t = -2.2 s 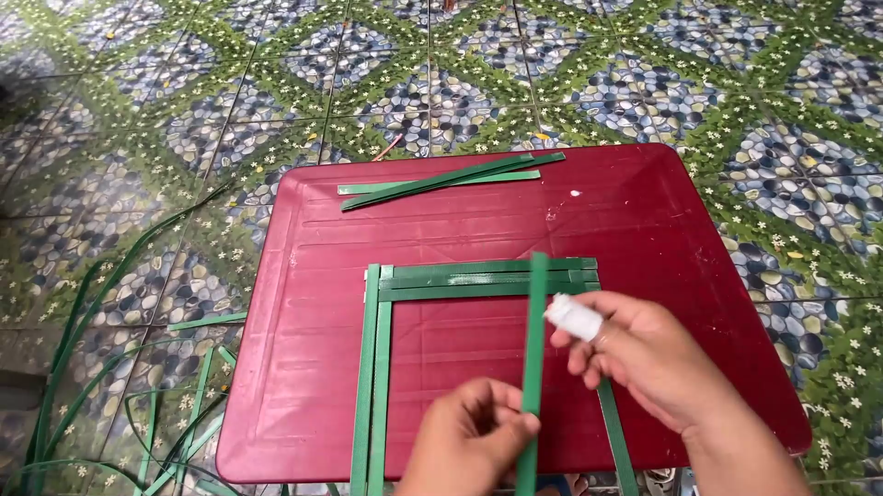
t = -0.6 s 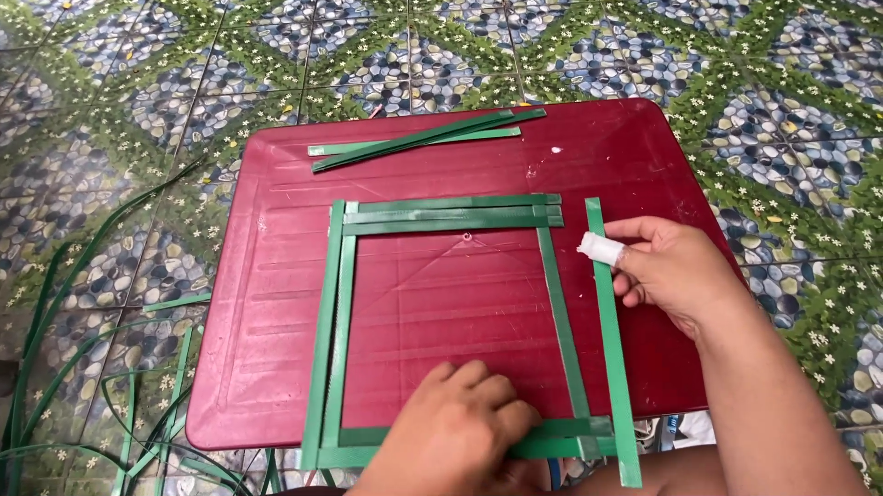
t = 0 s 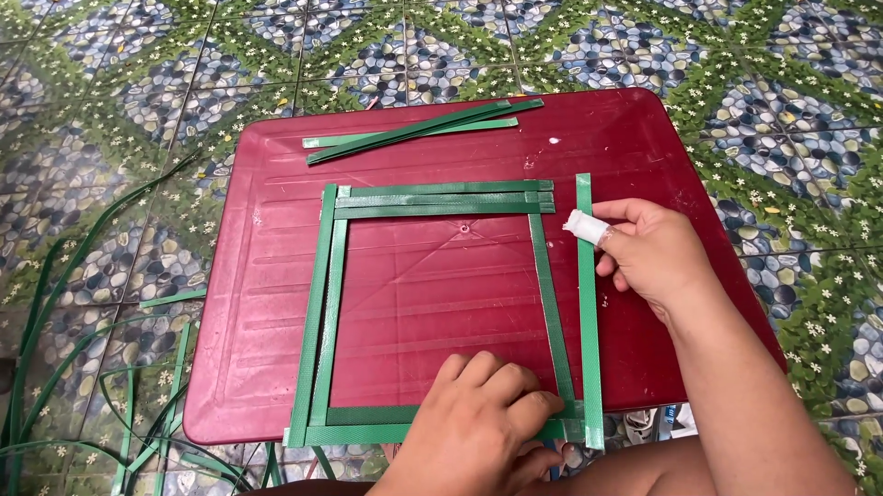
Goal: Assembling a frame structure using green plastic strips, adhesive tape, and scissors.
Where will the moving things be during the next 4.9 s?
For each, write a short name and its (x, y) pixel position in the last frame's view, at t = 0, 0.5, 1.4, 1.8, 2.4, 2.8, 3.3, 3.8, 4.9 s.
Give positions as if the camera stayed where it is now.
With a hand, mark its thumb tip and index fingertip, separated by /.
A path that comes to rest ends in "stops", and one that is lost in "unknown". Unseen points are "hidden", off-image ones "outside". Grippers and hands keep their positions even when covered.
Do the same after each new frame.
green plastic strip: (589, 306) (578, 310) (567, 311) stops
left hand: (564, 454)/(552, 401) (602, 446)/(600, 389) (585, 394)/(594, 385) (584, 396)/(595, 381) (580, 399)/(593, 378) (580, 395)/(591, 382) (581, 398)/(593, 382) (579, 396)/(590, 384) (577, 407)/(586, 386)
right hand: (591, 237)/(586, 215) (581, 234)/(574, 220) (551, 221)/(558, 180) (545, 202)/(553, 160) (562, 229)/(565, 183) (557, 240)/(541, 224) (557, 254)/(540, 232) stops

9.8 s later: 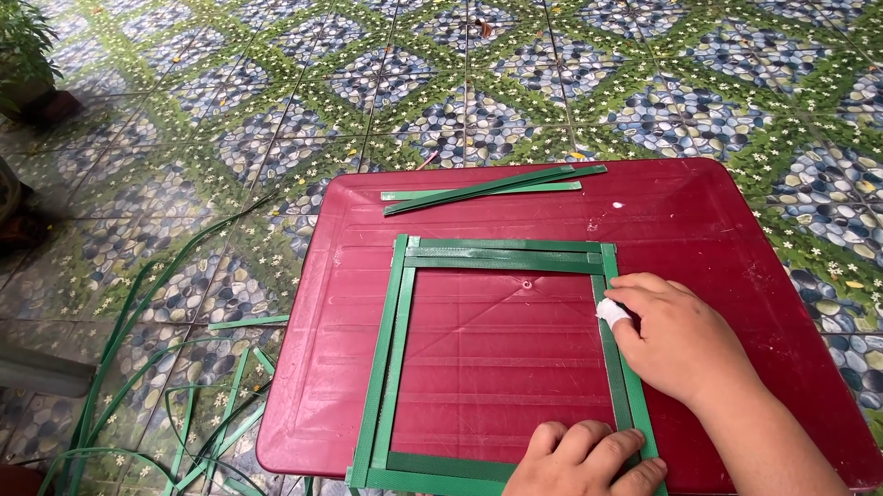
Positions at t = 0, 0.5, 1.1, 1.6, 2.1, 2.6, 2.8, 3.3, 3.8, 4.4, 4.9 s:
left hand: (656, 479)/(662, 457) (657, 484)/(662, 459) (654, 484)/(664, 459) (666, 490)/(676, 484) outside/(676, 482) (660, 494)/(678, 479) outside/(677, 482) outside/(660, 486) outside/(661, 484) outside/(661, 483) outside/(653, 472)
right hand: (628, 318)/(609, 293) (628, 318)/(608, 295) (630, 319)/(608, 295) (627, 317)/(609, 294) (630, 320)/(609, 296) (630, 315)/(610, 293) (629, 309)/(612, 290) (625, 310)/(610, 289) (619, 313)/(619, 290) (617, 309)/(620, 286) (616, 324)/(635, 294)

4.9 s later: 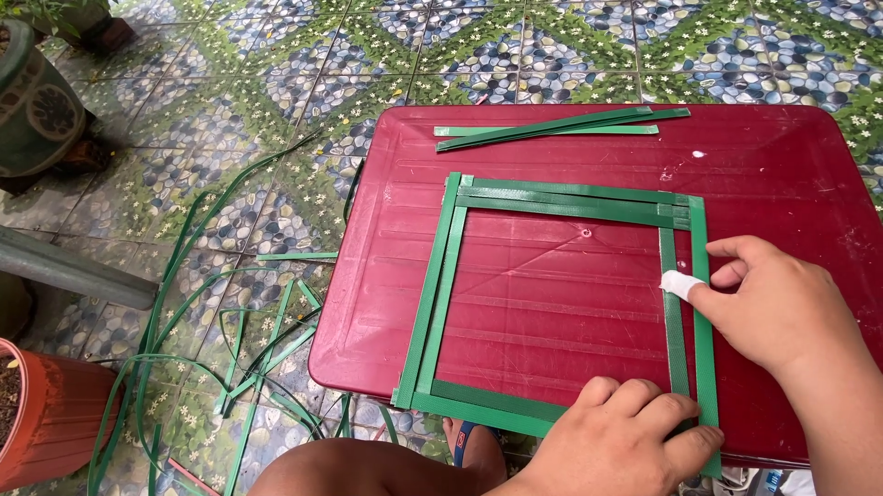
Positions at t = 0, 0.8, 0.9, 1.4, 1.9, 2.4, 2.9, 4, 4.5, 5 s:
square frame of green plastic strips: (557, 306) (512, 193) (554, 179) (569, 317) (588, 310) (607, 306) (619, 299) (645, 224) (617, 212) (571, 297)
green plastic strip: (704, 331) (795, 330) stops
green plastic strip with taped ends: hidden hidden (601, 245) (601, 245) (579, 312) (566, 329) (503, 189) (428, 184) stops
left hand: (699, 463)/(713, 429) (165, 40)/outside outside (487, 214)/(458, 158) (599, 337)/(607, 318) (596, 339)/(607, 324) (499, 211)/(511, 205) (462, 143)/(476, 153) (435, 249)/(440, 249) (419, 244)/(449, 241)
right hand: (685, 281)/(709, 251) outside/(788, 188) outside/(755, 200) (750, 235)/(708, 244) (776, 224)/(716, 257) (803, 226)/(736, 256) (800, 221)/(745, 249) outside outside/(722, 215) (741, 274)/(707, 284)

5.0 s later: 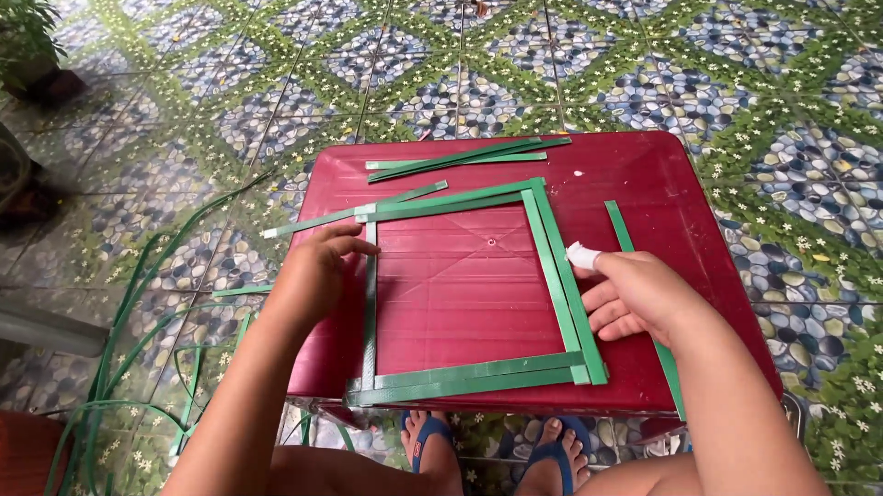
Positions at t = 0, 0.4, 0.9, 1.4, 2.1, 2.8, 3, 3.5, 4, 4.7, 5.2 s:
square frame of green plastic strips: (472, 293) (472, 292) (446, 290) stops
left hand: (344, 260)/(370, 254) (485, 338)/(490, 296) (518, 405)/(536, 347) (525, 405)/(535, 360) (525, 406)/(535, 358) (524, 405)/(526, 349) stops
right hand: (592, 262)/(579, 273) (583, 283)/(579, 300) (565, 283)/(560, 312) (568, 302)/(584, 338) (567, 295)/(556, 328) (571, 280)/(556, 295) (571, 280)/(555, 294) (564, 274)/(557, 294) stops

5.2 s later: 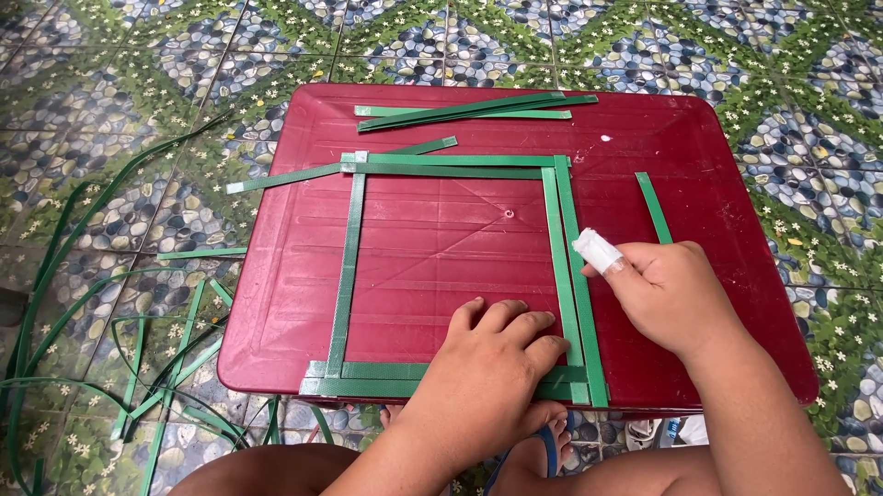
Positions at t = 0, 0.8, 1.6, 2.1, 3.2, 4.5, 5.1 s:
square frame of green plastic strips: (458, 276) (456, 274) (459, 277) (479, 287) stops
left hand: (560, 416)/(563, 346) (561, 412)/(574, 342) (556, 416)/(579, 359) (584, 425)/(600, 383) (590, 422)/(600, 381) (576, 405)/(601, 377) (370, 214)/(363, 169)
right hand: (605, 260)/(587, 274) (610, 328)/(642, 367) (617, 237)/(586, 238) (620, 165)/(581, 177) (623, 155)/(588, 175) (622, 164)/(590, 174) (634, 177)/(595, 181)

